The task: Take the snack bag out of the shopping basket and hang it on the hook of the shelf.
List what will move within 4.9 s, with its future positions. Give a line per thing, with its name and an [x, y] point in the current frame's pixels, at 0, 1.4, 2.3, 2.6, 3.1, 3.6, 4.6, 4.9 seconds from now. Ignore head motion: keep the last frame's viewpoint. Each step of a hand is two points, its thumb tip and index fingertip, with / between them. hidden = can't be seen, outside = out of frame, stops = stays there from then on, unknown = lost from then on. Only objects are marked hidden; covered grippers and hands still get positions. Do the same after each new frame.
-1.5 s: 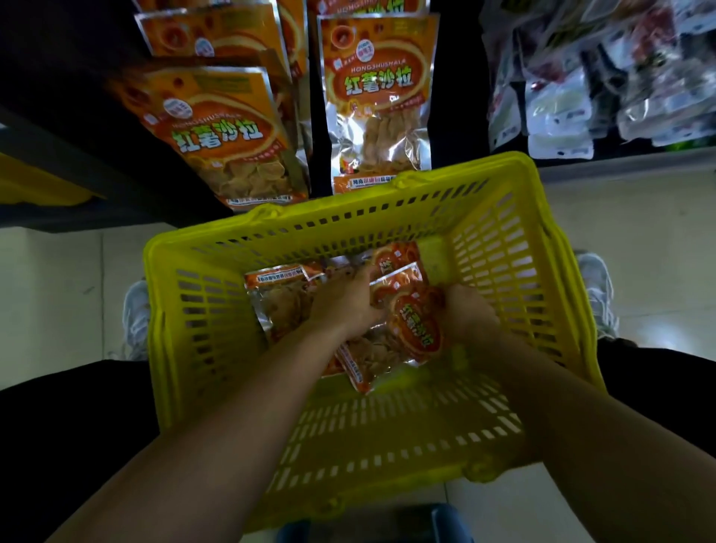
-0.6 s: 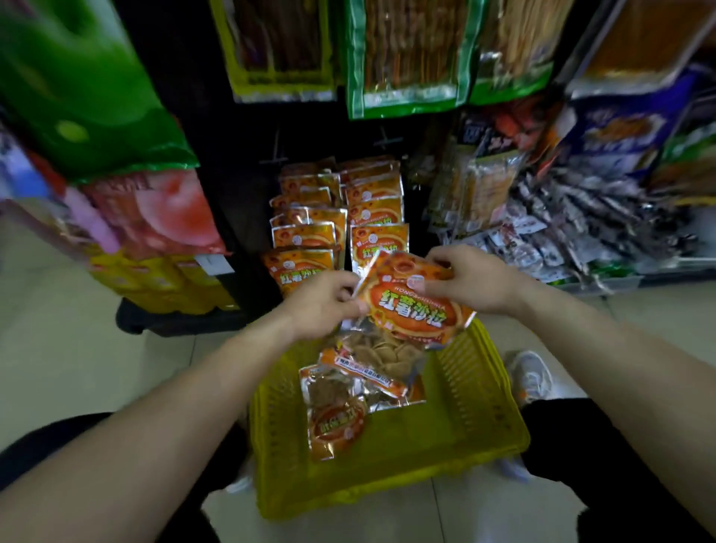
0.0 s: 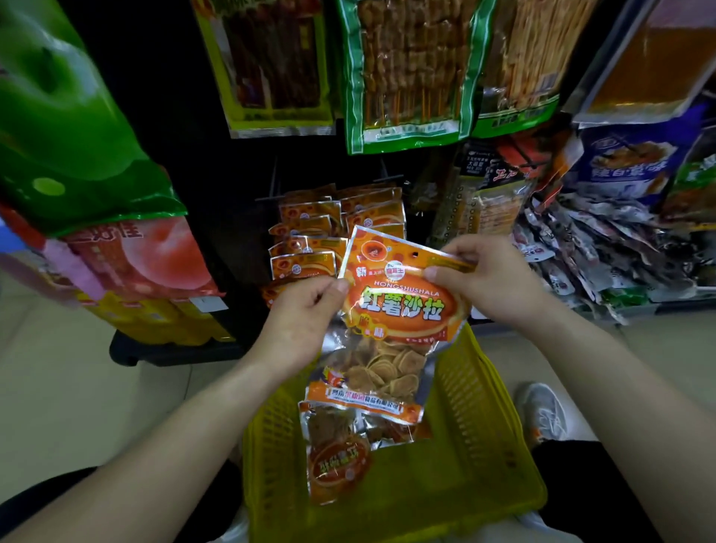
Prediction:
stack of orange snack bags: [386, 325] [386, 304] [383, 305] [380, 315] [409, 257] [397, 291] [386, 282] [387, 281]
left hand: [345, 279]/[344, 312] [320, 254]/[345, 261] [349, 254]/[356, 252] [365, 278]/[365, 281] [334, 294]/[327, 277] [371, 305]/[372, 307] [395, 312]/[387, 288] [395, 311]/[388, 288]
right hand: [423, 271]/[434, 272] [420, 261]/[419, 253] [416, 271]/[431, 259] [398, 293]/[405, 275] [416, 235]/[414, 222] [392, 264]/[390, 253] [386, 256]/[378, 236] [385, 258]/[378, 246]

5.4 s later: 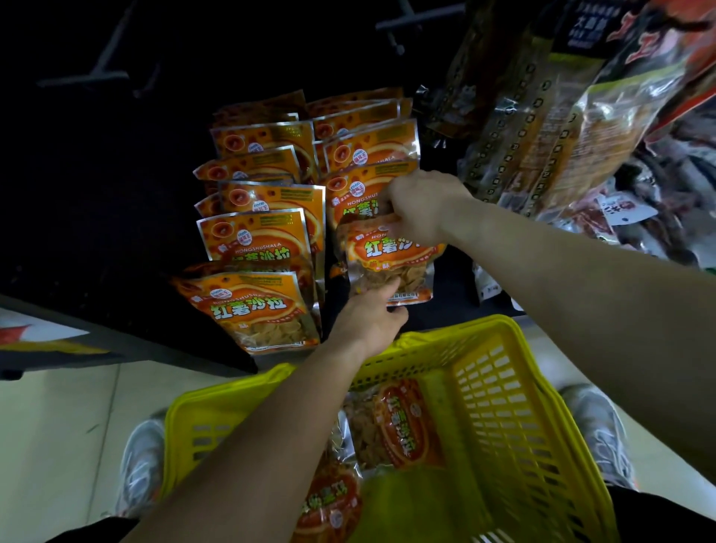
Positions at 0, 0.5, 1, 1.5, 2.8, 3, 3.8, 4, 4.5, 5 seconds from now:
stack of orange snack bags: [390, 257] [385, 248] [386, 246] [392, 228] stops
orange sweet potato snack bag: [333, 487] [333, 487] [333, 487] [333, 487] [308, 476] [334, 485] outside outside [271, 362] outside
orange sweet potato snack bag: [392, 425] [392, 425] [392, 425] [392, 425] [404, 429] [408, 421] outside outside [400, 423] [435, 458]
left hand: [403, 302]/[396, 272] [395, 303]/[383, 268] [390, 323]/[382, 287] [329, 487]/[320, 441] [352, 488]/[348, 478] [370, 478]/[359, 464] [93, 419]/[151, 449] outside/[53, 456] [258, 295]/[306, 313] [353, 429]/[382, 344]
right hand: [387, 229]/[384, 213] [378, 228]/[377, 193] [415, 246]/[422, 184] [427, 444]/[440, 413] [445, 423]/[444, 416] [441, 408]/[442, 404] [711, 536]/outside [650, 504]/[639, 516] [438, 355]/[444, 337] [442, 315]/[518, 303]

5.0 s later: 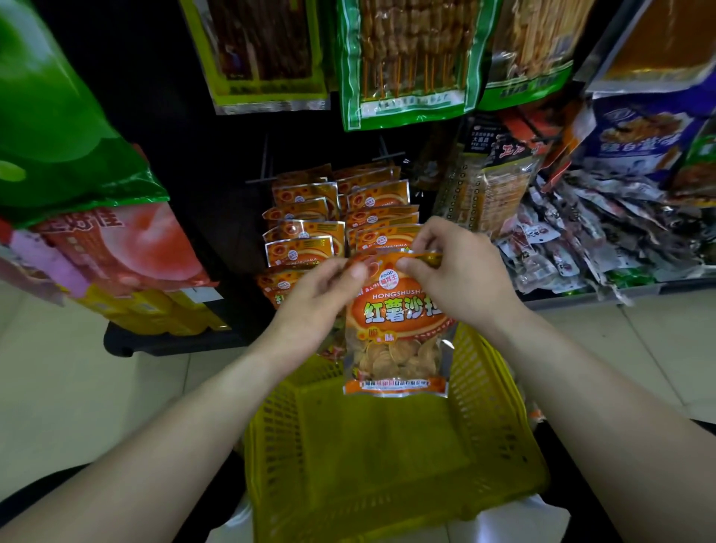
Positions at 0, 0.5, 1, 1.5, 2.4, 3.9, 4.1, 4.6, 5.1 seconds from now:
orange sweet potato snack bag: [399, 325] [367, 327] [370, 319] [367, 327] [386, 337] [385, 276] stops
left hand: [366, 270]/[375, 263] [341, 262]/[347, 258] [340, 259]/[348, 263] [347, 268]/[350, 275] [372, 288]/[382, 307] [378, 296]/[386, 289] [376, 294]/[387, 287] [373, 292]/[378, 285] [377, 293]/[382, 283]
right hand: [396, 260]/[420, 253] [405, 260]/[415, 266] [407, 260]/[417, 265] [394, 280]/[395, 275] [399, 297]/[417, 304] [380, 247]/[379, 242] [374, 251]/[372, 245] [386, 268]/[381, 239] [397, 269]/[400, 234]

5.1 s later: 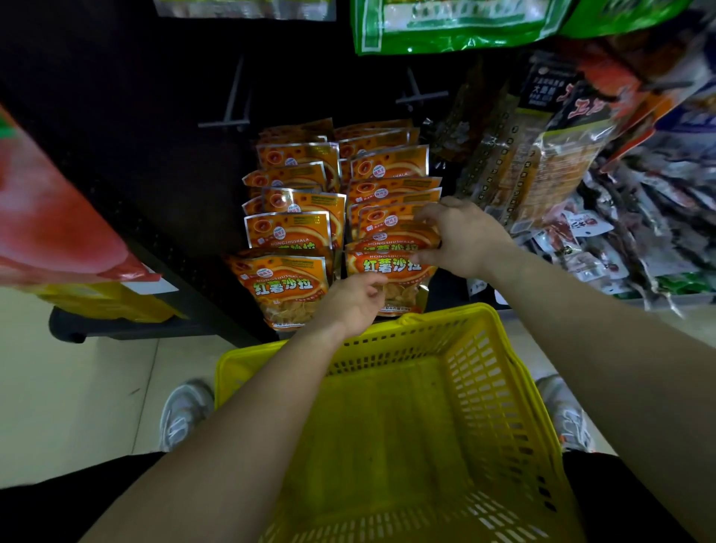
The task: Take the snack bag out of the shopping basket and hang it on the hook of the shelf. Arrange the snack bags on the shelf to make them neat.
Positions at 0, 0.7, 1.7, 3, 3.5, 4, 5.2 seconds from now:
orange sweet potato snack bag: [284, 290] [282, 294] [281, 288] [311, 283] stops
left hand: [382, 289]/[388, 276] [306, 317]/[304, 289] [331, 313]/[327, 282] [378, 242]/[375, 171] [380, 235]/[381, 195] [376, 183]/[379, 165] [372, 158]/[374, 162]
right hand: [411, 261]/[416, 216] [391, 301]/[391, 275] [389, 311]/[391, 288] [394, 241]/[407, 192] [398, 238]/[410, 168] [386, 239]/[393, 196] [382, 243]/[398, 179]

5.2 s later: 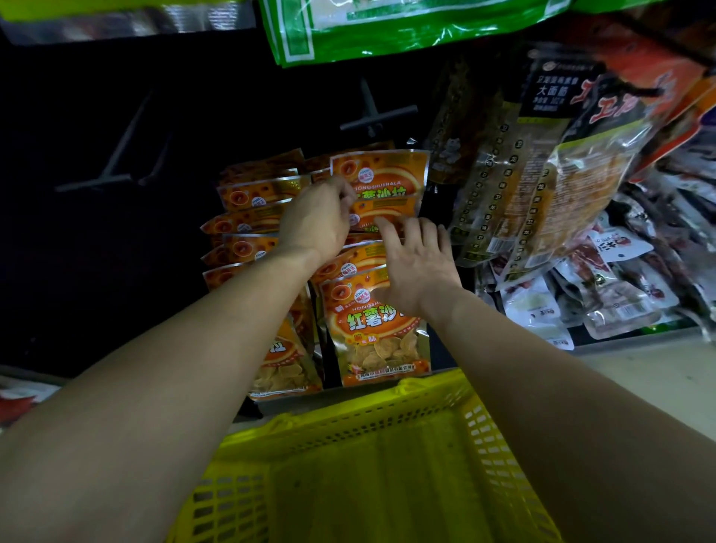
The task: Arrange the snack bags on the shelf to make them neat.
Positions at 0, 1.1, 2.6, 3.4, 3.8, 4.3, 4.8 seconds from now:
orange sweet potato snack bag: [378, 190] [371, 200] [371, 211] [374, 206] [362, 200] stops
left hand: [347, 193]/[351, 196] [332, 190]/[329, 179] [338, 203]/[342, 196] [351, 254]/[344, 206] [343, 252]/[338, 212] [343, 245]/[331, 192] [348, 235]/[354, 224]
right hand: [369, 291]/[381, 214] [386, 258]/[381, 229] [390, 247]/[383, 228] [361, 320]/[390, 260] [370, 288]/[404, 243] [372, 328]/[375, 235] [367, 299]/[369, 194]

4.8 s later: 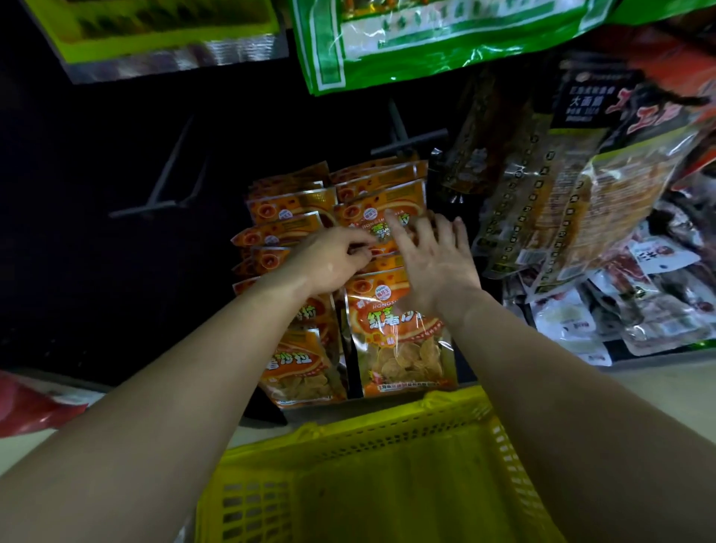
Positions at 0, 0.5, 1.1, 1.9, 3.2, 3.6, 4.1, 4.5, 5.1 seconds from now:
orange sweet potato snack bag: [397, 331] [401, 330] [401, 330] [401, 329] [386, 345] [399, 338] [396, 338] [396, 345] [400, 324]
orange sweet potato snack bag: [300, 365] [300, 365] [300, 365] [300, 365] [289, 373] [294, 359] [296, 355] [267, 364] [267, 364]
left hand: [373, 247]/[379, 236] [374, 205]/[371, 177] [372, 205]/[370, 187] [363, 191]/[369, 182] [292, 350]/[280, 288] [311, 365]/[280, 281] [318, 353]/[285, 268] [381, 347]/[385, 326] [397, 365]/[410, 361]
right hand: [392, 310]/[394, 206] [397, 311]/[397, 233] [394, 311]/[399, 236] [391, 304]/[399, 218] [368, 356]/[352, 316] [406, 352]/[409, 297] [403, 359]/[377, 284] [407, 358]/[391, 270] [415, 336]/[395, 253]

